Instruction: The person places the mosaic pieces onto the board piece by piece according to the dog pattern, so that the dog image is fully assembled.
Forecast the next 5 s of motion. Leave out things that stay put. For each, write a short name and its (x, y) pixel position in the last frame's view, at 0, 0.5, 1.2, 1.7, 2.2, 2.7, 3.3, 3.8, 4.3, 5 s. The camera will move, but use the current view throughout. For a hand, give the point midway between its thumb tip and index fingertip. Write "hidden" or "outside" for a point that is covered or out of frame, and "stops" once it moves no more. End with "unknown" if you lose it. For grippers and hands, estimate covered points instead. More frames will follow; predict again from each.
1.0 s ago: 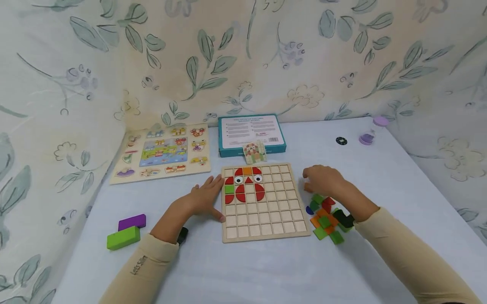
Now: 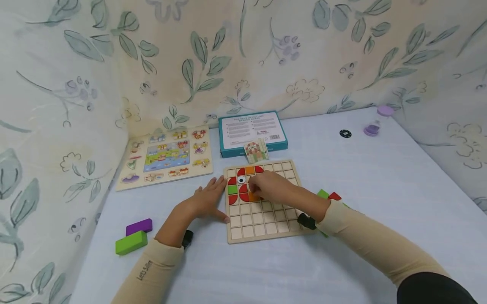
green square tile: (323, 194) (323, 194) (321, 194) (268, 197) (256, 207) stops
green square tile: (329, 218) (329, 218) (329, 218) hidden hidden hidden (330, 216) (298, 210) (258, 216) (257, 216)
right hand: (253, 195) (255, 195) (320, 194) (271, 197) (253, 207) (282, 195) (327, 221) (300, 215) (258, 217) (326, 232)

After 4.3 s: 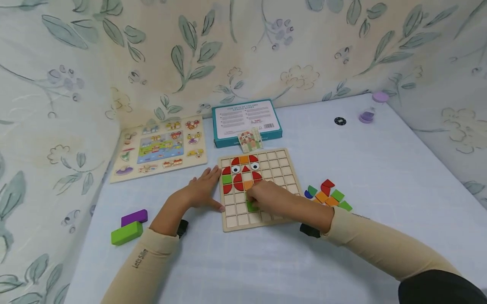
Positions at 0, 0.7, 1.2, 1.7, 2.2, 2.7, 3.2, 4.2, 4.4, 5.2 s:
green square tile: (319, 216) (319, 215) (257, 211) (253, 218) stops
orange square tile: (332, 202) (332, 202) (332, 202) (332, 202) (324, 199) (276, 194) (261, 195) stops
orange square tile: (321, 197) (321, 197) (321, 197) (321, 197) (321, 197) (321, 197) (311, 197) (300, 198) (267, 201) (262, 205)
right hand: (252, 207) (320, 220) (261, 212) (267, 209) (325, 200) (279, 193) (260, 193) (301, 199) (270, 200) (278, 202)

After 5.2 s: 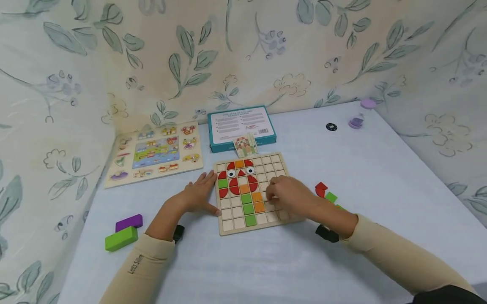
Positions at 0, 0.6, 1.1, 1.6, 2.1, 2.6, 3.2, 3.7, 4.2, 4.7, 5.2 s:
orange square tile: hidden (323, 206) (266, 195) stops
orange square tile: (319, 215) (319, 215) (319, 215) (319, 215) (316, 216) (269, 205) stops
teal quarter-circle tile: (304, 192) (304, 192) (304, 192) (304, 192) (304, 192) (304, 192) (304, 192) (302, 191) (275, 194) (274, 188) (276, 193)
right hand: (273, 204) (322, 208) (266, 193) (284, 197) (315, 218) (267, 205) (268, 208) (304, 193) (277, 193) (274, 189) (278, 193)

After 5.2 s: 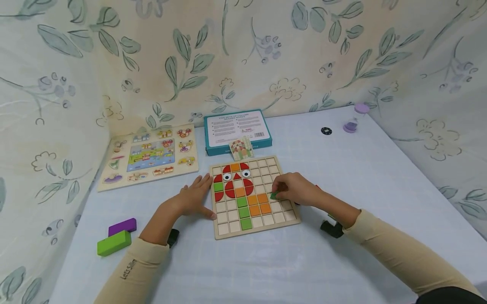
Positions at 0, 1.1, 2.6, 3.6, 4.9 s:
green square tile: hidden hidden (327, 198) (276, 207) (276, 207)
green square tile: (325, 226) (325, 226) (325, 226) (325, 224) (279, 217)
right hand: (276, 196) (276, 199) (326, 202) (329, 228) unknown

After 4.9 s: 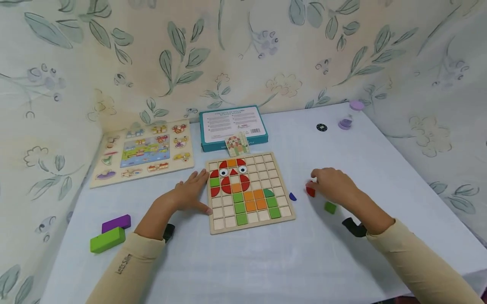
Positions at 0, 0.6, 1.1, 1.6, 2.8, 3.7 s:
green square tile: (330, 207) (330, 207) hidden hidden (270, 178) (254, 177)
red quarter-circle tile: hidden (304, 179) (254, 163) (250, 169) stops

